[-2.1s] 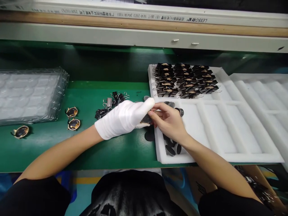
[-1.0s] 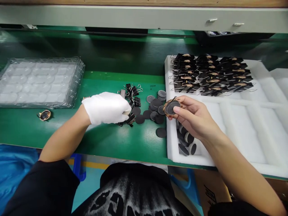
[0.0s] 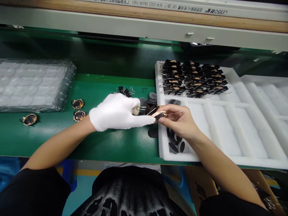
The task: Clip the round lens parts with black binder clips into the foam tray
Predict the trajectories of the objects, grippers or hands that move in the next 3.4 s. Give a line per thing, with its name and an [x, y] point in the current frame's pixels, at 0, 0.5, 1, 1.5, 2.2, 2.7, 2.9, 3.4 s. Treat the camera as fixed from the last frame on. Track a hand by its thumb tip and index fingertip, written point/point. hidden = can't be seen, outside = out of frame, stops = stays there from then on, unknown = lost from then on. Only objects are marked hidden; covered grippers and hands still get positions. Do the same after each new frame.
gold round lens part with black pad: [159, 115] [167, 99] [165, 111] [148, 89] [130, 94] [135, 88] [120, 86] [120, 85]
black binder clip: [148, 109] [154, 106] [151, 107] [152, 81] [133, 84] [108, 86] [107, 89] [105, 90]
left hand: [151, 118]/[129, 115] [148, 111]/[138, 114] [147, 113]/[139, 112] [134, 52]/[144, 74] [123, 41]/[134, 72] [102, 66]/[101, 79] [106, 70]/[101, 82] [98, 66]/[95, 74]
right hand: [156, 121]/[157, 114] [167, 101]/[168, 99] [164, 111]/[163, 107] [143, 94]/[144, 89] [128, 99]/[128, 95] [133, 85]/[134, 86] [118, 84]/[119, 87] [119, 85]/[120, 87]

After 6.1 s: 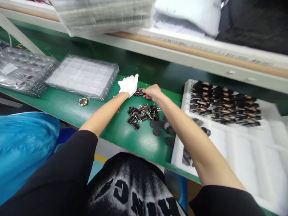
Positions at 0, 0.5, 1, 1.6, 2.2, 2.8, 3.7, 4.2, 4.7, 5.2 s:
gold round lens part with black pad: [142, 92] [145, 87] [149, 91] [148, 95] [148, 99] [154, 99] [159, 98] [169, 117] [259, 131] [266, 127]
black binder clip: [138, 92] [141, 86] [145, 93] [143, 95] [144, 100] [151, 99] [153, 98] [164, 115] [242, 130] [256, 125]
black binder clip: hidden hidden hidden [158, 101] [158, 101] [158, 99] [169, 101] [188, 125] outside hidden
left hand: [136, 77]/[133, 80] [135, 68]/[137, 78] [143, 90]/[140, 99] [143, 89]/[138, 102] [146, 92]/[140, 104] [151, 91]/[145, 105] [153, 89]/[147, 106] [163, 110]/[152, 118] [148, 109]/[152, 105] [147, 107]/[148, 106]
right hand: [140, 90]/[143, 92] [143, 85]/[145, 85] [160, 105]/[163, 110] [164, 81]/[163, 82] [160, 84]/[161, 85] [166, 84]/[164, 85] [163, 100]/[163, 93] [174, 119]/[172, 120] [255, 134]/[253, 128] [254, 126]/[254, 122]

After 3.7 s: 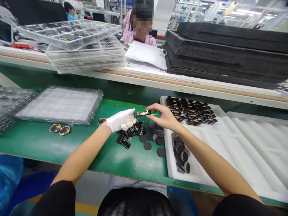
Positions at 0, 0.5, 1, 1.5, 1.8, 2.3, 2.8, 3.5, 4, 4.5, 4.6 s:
gold round lens part with black pad: [143, 113] [155, 129] [217, 126] [223, 124] [216, 123] hidden hidden hidden hidden hidden hidden
gold round lens part: [102, 130] [102, 130] [102, 130] [102, 130] [102, 130] [102, 130] [111, 130] [166, 125] [167, 122] [168, 128] [169, 128]
black round pad: hidden hidden hidden hidden hidden hidden hidden [165, 124] [167, 122] [169, 129] [169, 129]
black binder clip: [138, 114] [151, 128] [208, 127] [217, 123] hidden hidden hidden hidden hidden hidden hidden
black binder clip: [148, 112] [169, 130] [237, 125] hidden hidden hidden hidden hidden hidden hidden hidden
left hand: [136, 107]/[134, 122] [148, 123]/[141, 133] [136, 124]/[138, 121] [134, 123]/[135, 123] unknown
right hand: [146, 114]/[145, 109] [159, 130]/[158, 131] [216, 129]/[213, 125] [217, 124]/[215, 121] [218, 123]/[219, 120] [163, 135]/[158, 129] [159, 128]/[155, 128] [167, 124]/[163, 124] [168, 121]/[167, 121] [169, 128]/[167, 125] [171, 129]/[169, 125]

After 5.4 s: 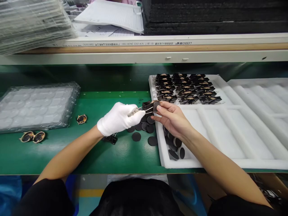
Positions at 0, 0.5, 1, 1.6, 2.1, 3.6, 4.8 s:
gold round lens part: [156, 107] [166, 102] [156, 111] [155, 113] [152, 115] [159, 123] [204, 102]
black round pad: [157, 107] [168, 102] [157, 111] [154, 113] [152, 114] [159, 124] [202, 104]
black binder clip: [148, 108] [167, 108] [158, 118] [156, 120] [153, 121] [165, 122] [213, 102]
black binder clip: hidden hidden [127, 115] [130, 112] [136, 104] [153, 122] [192, 103]
left hand: [143, 112]/[128, 119] [130, 108]/[114, 115] [124, 119]/[117, 123] [129, 110]/[122, 114] [137, 100]/[131, 106] [147, 124]/[132, 126] [131, 114]/[131, 106]
right hand: [155, 106]/[154, 104] [166, 96]/[166, 101] [154, 107]/[153, 111] [151, 110]/[150, 113] [149, 112]/[146, 114] [155, 130]/[156, 131] [201, 106]/[195, 94]

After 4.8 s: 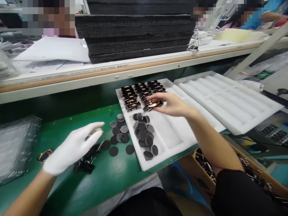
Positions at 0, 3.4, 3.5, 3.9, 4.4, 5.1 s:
gold round lens part: [45, 156] [48, 158] [55, 144] [95, 123] [105, 134] [113, 121]
black round pad: hidden hidden hidden [116, 127] [105, 135] [114, 121]
left hand: [98, 133]/[100, 125] [44, 163]/[47, 165] [54, 150]/[55, 153] [100, 126]/[93, 115] [112, 139]/[101, 120] [87, 120]/[81, 131]

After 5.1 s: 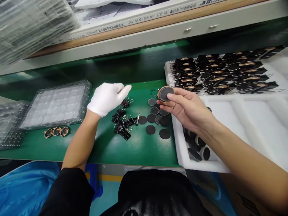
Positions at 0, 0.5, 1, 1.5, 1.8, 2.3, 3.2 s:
gold round lens part: [166, 94] [153, 108] [151, 118] [162, 101] [160, 109] [170, 94] [157, 105]
black round pad: [166, 94] [154, 109] [152, 119] [163, 101] [161, 108] [171, 96] hidden
black binder clip: [126, 103] [138, 97] [151, 106] [148, 103] [153, 109] [172, 86] [158, 112]
left hand: [132, 89]/[124, 99] [139, 90]/[133, 99] [146, 113]/[130, 113] [142, 104]/[124, 115] [148, 113]/[129, 119] [142, 113]/[128, 114] [147, 96]/[145, 95]
right hand: [163, 96]/[162, 93] [152, 110]/[149, 107] [153, 119]/[148, 117] [162, 103]/[158, 98] [158, 112]/[154, 107] [167, 99]/[166, 91] [149, 120]/[147, 113]

